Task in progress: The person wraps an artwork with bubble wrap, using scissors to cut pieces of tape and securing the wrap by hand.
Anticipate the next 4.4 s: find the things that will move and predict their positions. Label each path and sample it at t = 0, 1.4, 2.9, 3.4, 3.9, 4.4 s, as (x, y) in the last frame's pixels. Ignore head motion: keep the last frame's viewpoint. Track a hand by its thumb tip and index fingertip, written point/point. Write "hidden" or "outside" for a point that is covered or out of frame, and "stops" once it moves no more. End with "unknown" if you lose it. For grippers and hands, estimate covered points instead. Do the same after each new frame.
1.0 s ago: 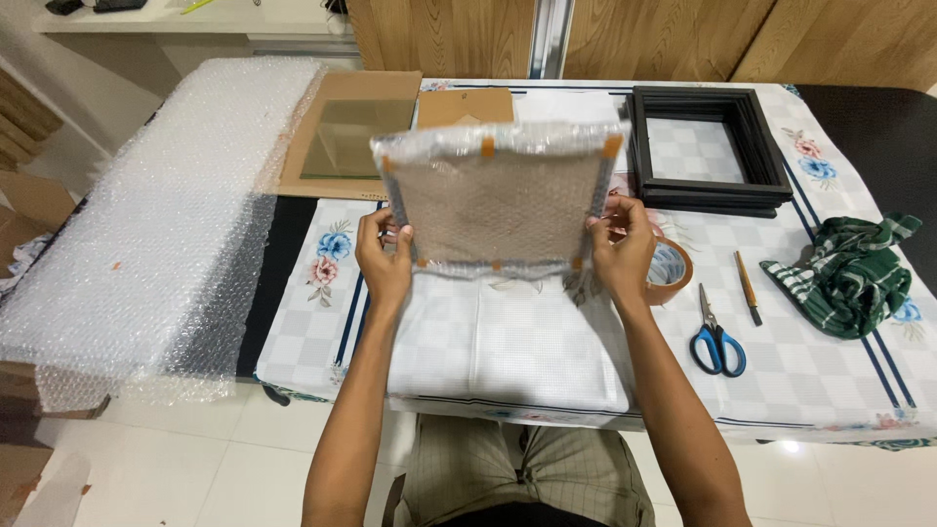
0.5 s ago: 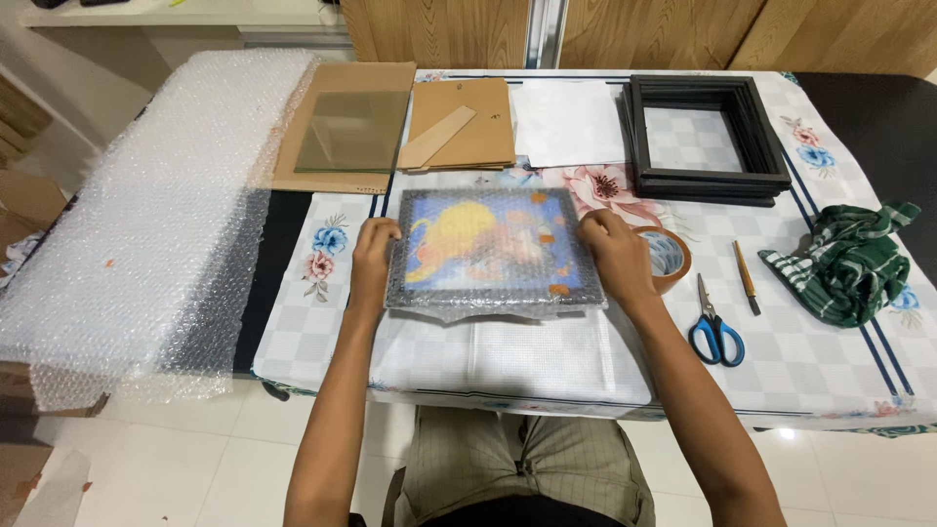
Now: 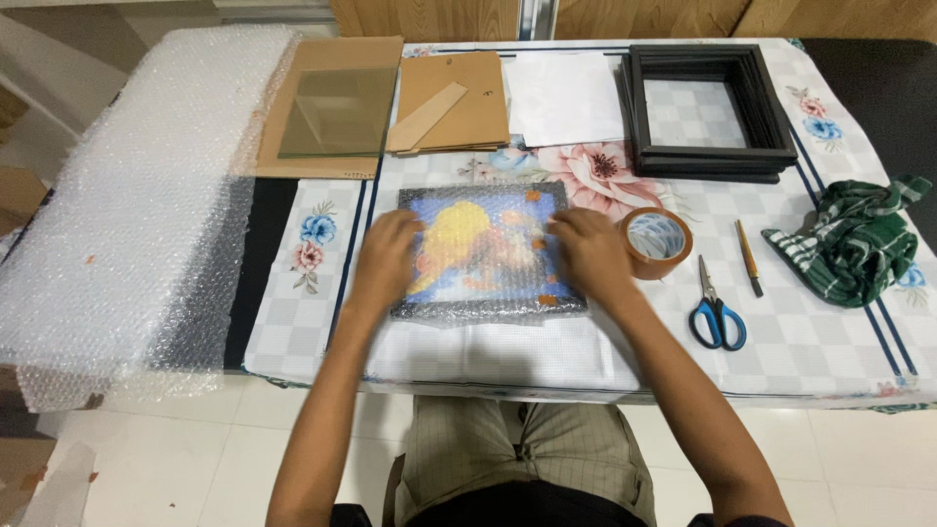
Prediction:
left hand: (417, 244)/(428, 242) (494, 327)/(484, 271) (391, 254)/(400, 251) (471, 290)/(465, 265) (481, 234)/(479, 208) (480, 238)/(476, 208)
right hand: (549, 237)/(545, 233) (499, 215)/(500, 185) (580, 251)/(577, 256) (473, 328)/(483, 275) (484, 243)/(493, 204) (487, 242)/(501, 202)

